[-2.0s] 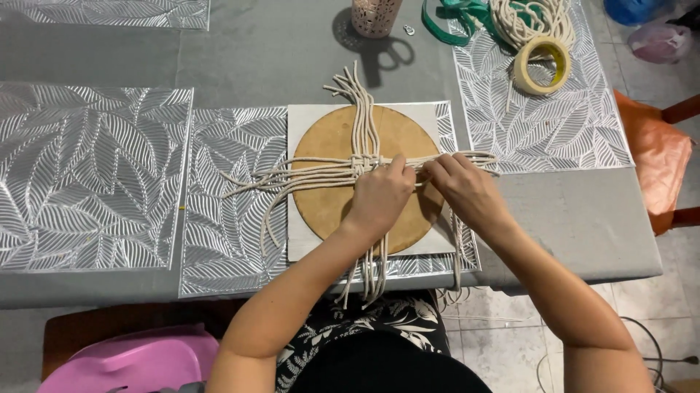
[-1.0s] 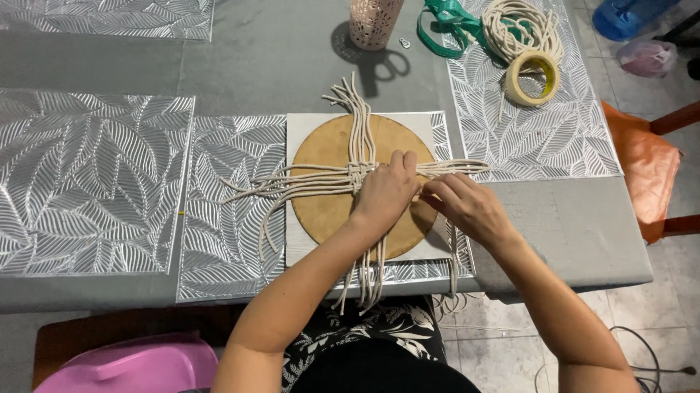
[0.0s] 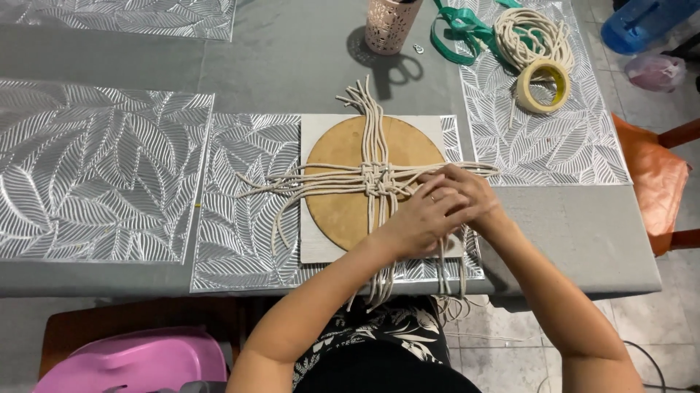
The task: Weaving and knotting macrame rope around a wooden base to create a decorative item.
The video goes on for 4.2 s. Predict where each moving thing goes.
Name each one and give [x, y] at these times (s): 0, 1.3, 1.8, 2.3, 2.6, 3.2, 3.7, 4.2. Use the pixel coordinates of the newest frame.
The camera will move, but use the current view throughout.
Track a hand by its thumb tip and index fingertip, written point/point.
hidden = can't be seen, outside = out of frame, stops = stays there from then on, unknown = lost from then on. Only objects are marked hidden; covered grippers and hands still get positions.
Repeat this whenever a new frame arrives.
left hand: [464, 223]/[486, 210] [430, 251]/[438, 210] [424, 257]/[433, 208] [428, 245]/[424, 193] [428, 247]/[420, 192] [343, 293]/[307, 231] [303, 290]/[275, 223] [377, 223]/[379, 210]
right hand: [428, 197]/[430, 192] [422, 189]/[420, 181] [398, 166]/[397, 158] [396, 160]/[395, 153] [416, 150]/[417, 139] [413, 166]/[425, 132] [419, 240]/[441, 212] [406, 206]/[410, 203]

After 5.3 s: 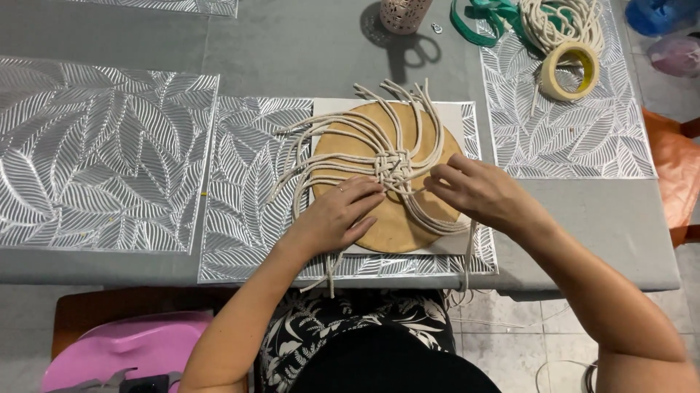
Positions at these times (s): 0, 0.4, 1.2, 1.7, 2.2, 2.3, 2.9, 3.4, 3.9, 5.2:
left hand: [376, 221]/[387, 198] [407, 191]/[402, 191] [412, 192]/[410, 196] [419, 200]/[413, 193] [402, 265]/[407, 261] [396, 267]/[404, 261] [400, 254]/[416, 208] [395, 262]/[412, 206] [411, 216]/[416, 208] [433, 184]/[429, 178]
right hand: [440, 183]/[439, 186] [451, 201]/[435, 203] [439, 212]/[439, 218] [439, 218]/[434, 219] [427, 195]/[429, 189] [427, 187]/[426, 183] [417, 189]/[428, 188] [411, 180]/[417, 171] [445, 209]/[439, 208] [453, 219]/[440, 214]

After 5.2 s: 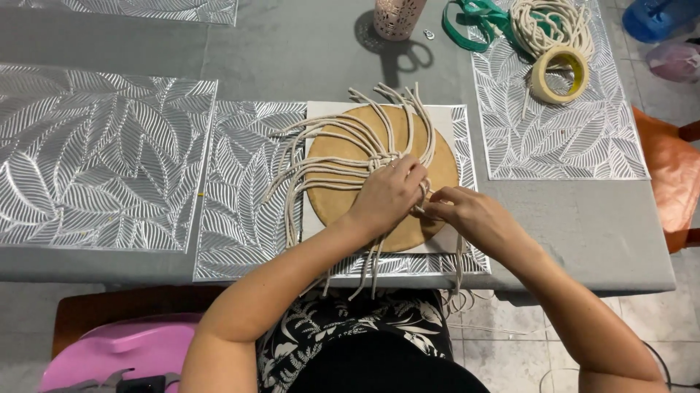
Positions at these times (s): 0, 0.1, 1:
left hand: [422, 184]/[419, 178] [424, 190]/[420, 182] [414, 272]/[436, 246]
right hand: [443, 218]/[431, 213] [441, 218]/[430, 213] [420, 179]/[417, 170]

